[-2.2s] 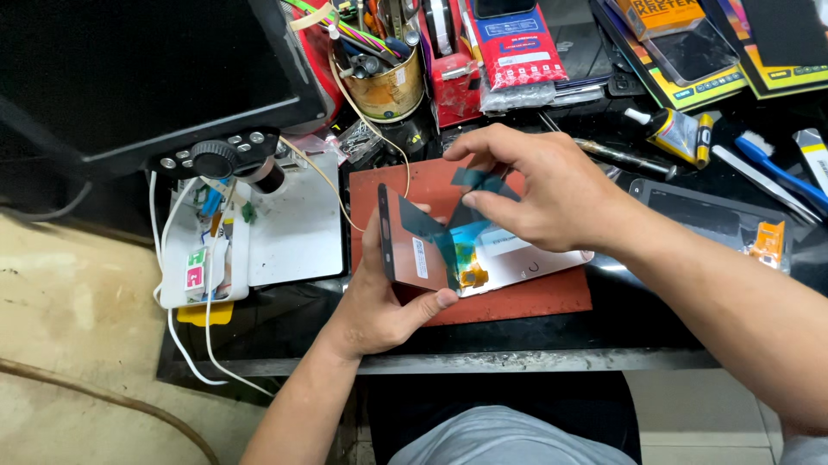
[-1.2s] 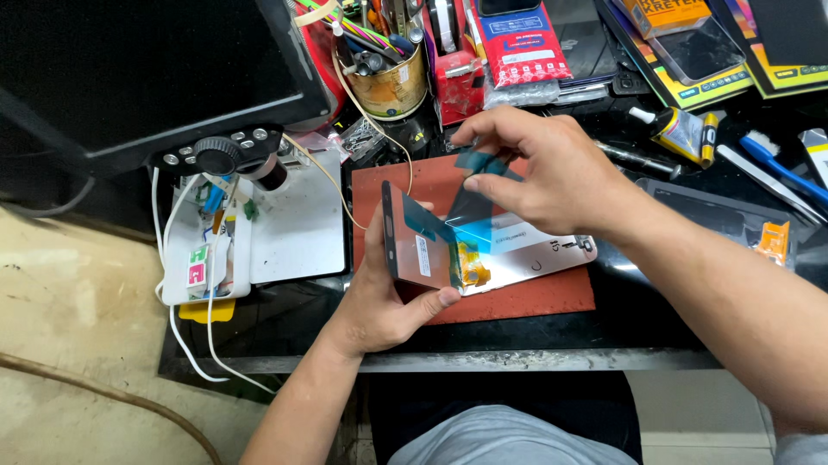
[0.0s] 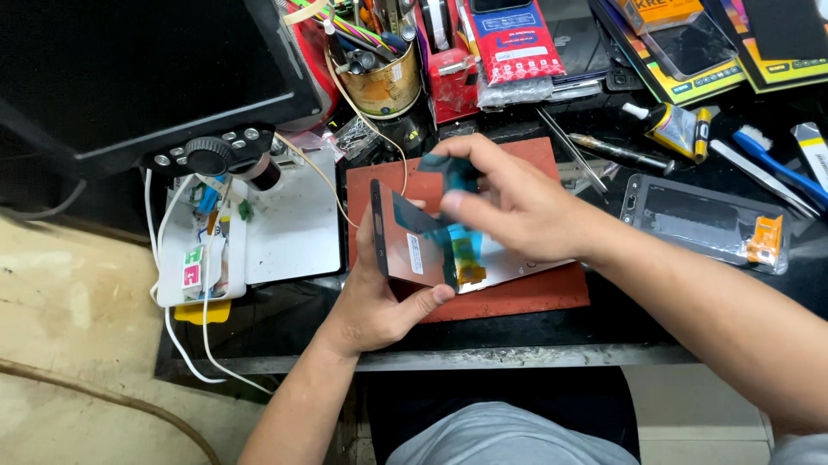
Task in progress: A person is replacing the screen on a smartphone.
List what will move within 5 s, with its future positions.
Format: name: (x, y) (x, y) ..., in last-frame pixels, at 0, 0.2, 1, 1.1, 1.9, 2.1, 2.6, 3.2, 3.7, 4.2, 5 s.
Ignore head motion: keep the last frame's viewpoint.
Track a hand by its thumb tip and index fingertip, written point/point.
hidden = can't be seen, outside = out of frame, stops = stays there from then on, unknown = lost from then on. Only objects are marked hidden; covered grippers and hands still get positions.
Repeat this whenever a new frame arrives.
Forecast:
large blue protective film: (457, 194) (460, 195) (449, 218) (447, 217) (447, 221) (446, 222) (454, 227) (450, 225) (452, 222) (460, 203) (478, 171)
right hand: (450, 200)/(428, 158) (447, 252)/(426, 153) (456, 216)/(438, 212) (468, 214)/(436, 210) (451, 223)/(444, 221) (451, 225)/(442, 223) (439, 231)/(428, 223) (448, 224)/(436, 223) (448, 225)/(438, 222) (447, 218)/(437, 210) (467, 192)/(457, 175)

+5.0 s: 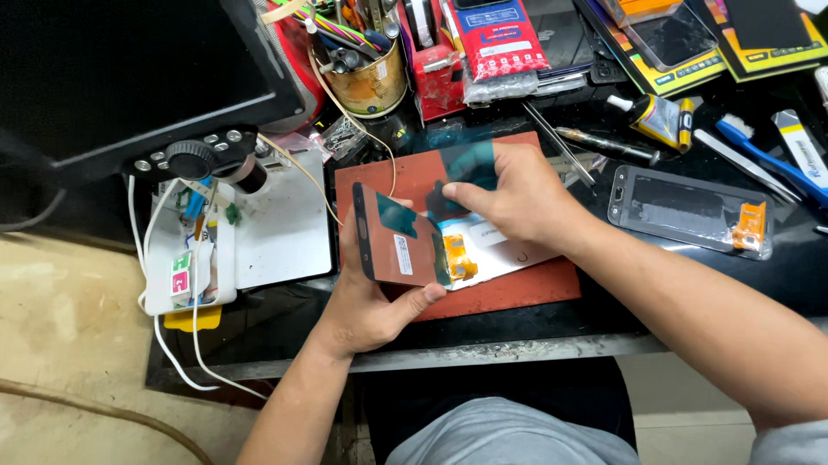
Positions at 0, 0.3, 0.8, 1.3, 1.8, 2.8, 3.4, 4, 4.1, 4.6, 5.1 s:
large blue protective film: (464, 168) (471, 160) (461, 135) (428, 149) stops
right hand: (455, 189)/(444, 173) (469, 180)/(459, 161) (458, 164)/(451, 121) (417, 224)/(407, 206) (412, 215)/(404, 208) (386, 195)/(392, 198) (389, 201)/(390, 196) (390, 201)/(387, 191) (388, 203)/(386, 194) (379, 199)/(400, 204) (386, 200)/(390, 193)

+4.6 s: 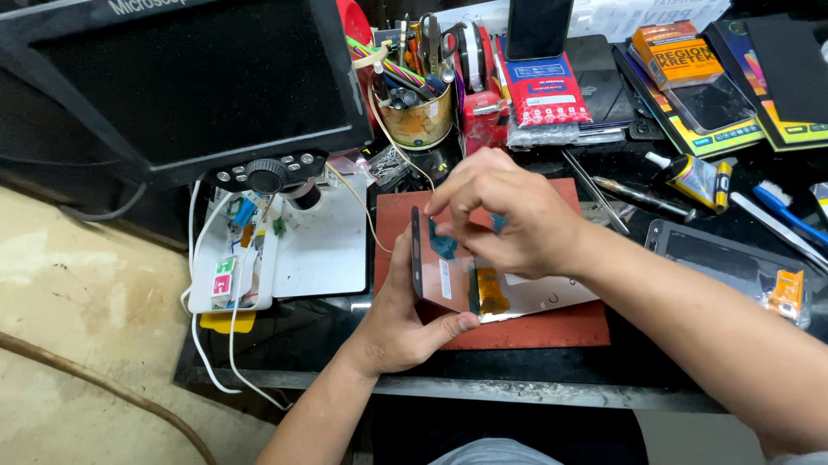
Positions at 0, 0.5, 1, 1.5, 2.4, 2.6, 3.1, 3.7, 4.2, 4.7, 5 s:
small blue protective film: (442, 242) (444, 243) (441, 241) (441, 242) (474, 260) (489, 263) (503, 214) (501, 206) stops
left hand: (473, 321)/(418, 216) (474, 322)/(418, 215) (473, 323)/(419, 214) (474, 324)/(417, 217) (475, 326)/(415, 220) (474, 325)/(412, 222) (475, 325)/(413, 220) (476, 331)/(407, 223) (471, 326)/(403, 218) stops
right hand: (434, 225)/(454, 232) (440, 227)/(447, 222) (438, 224)/(436, 207) (444, 231)/(466, 228) (497, 252)/(502, 263) (511, 252)/(523, 262) (515, 198)/(518, 192) (490, 271)/(499, 272) (480, 289)/(498, 289) (470, 276)/(492, 272) (469, 296)/(493, 301)

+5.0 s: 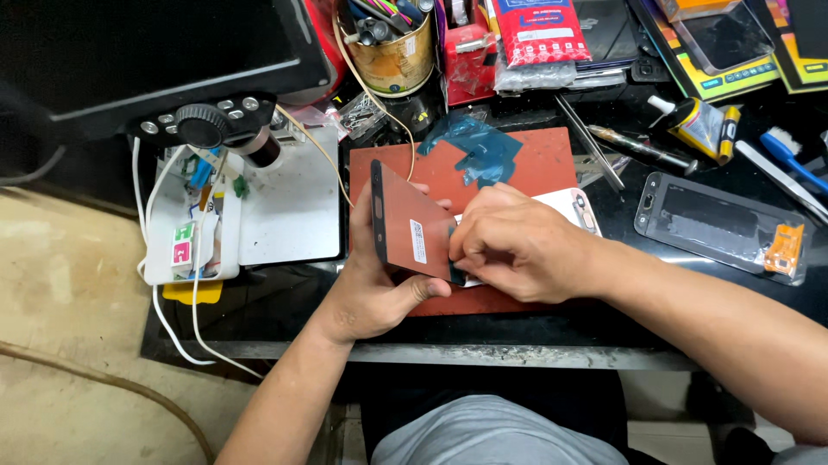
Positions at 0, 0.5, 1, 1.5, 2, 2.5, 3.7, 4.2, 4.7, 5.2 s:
right hand: (452, 262)/(478, 267) (451, 261)/(470, 276) (453, 262)/(472, 278) (469, 285)/(479, 297) (471, 305)/(478, 303) (464, 308)/(468, 306) (485, 310)/(466, 309) (485, 311)/(476, 308) (486, 311)/(489, 311) (482, 308)/(485, 308)

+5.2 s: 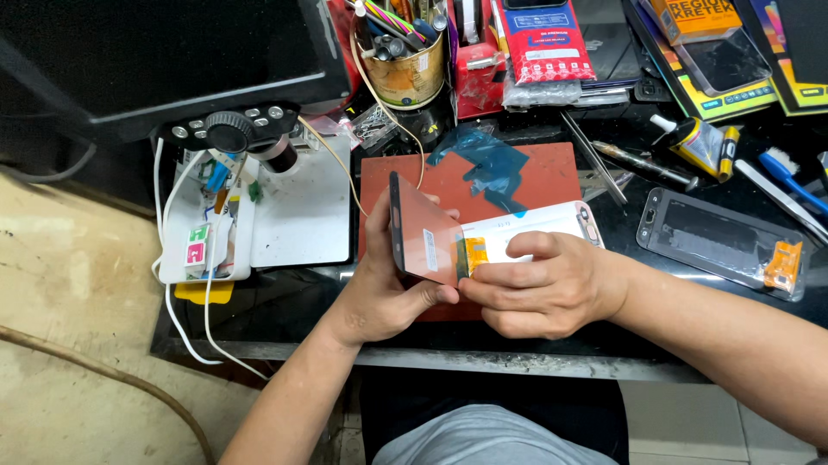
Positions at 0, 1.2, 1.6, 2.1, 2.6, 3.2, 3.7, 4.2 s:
right hand: (491, 310)/(492, 312) (490, 315)/(471, 309) (483, 310)/(489, 308) (488, 317)/(474, 313) (485, 318)/(469, 314) (482, 297)/(486, 290) (484, 282)/(491, 279) (490, 270)/(491, 268)

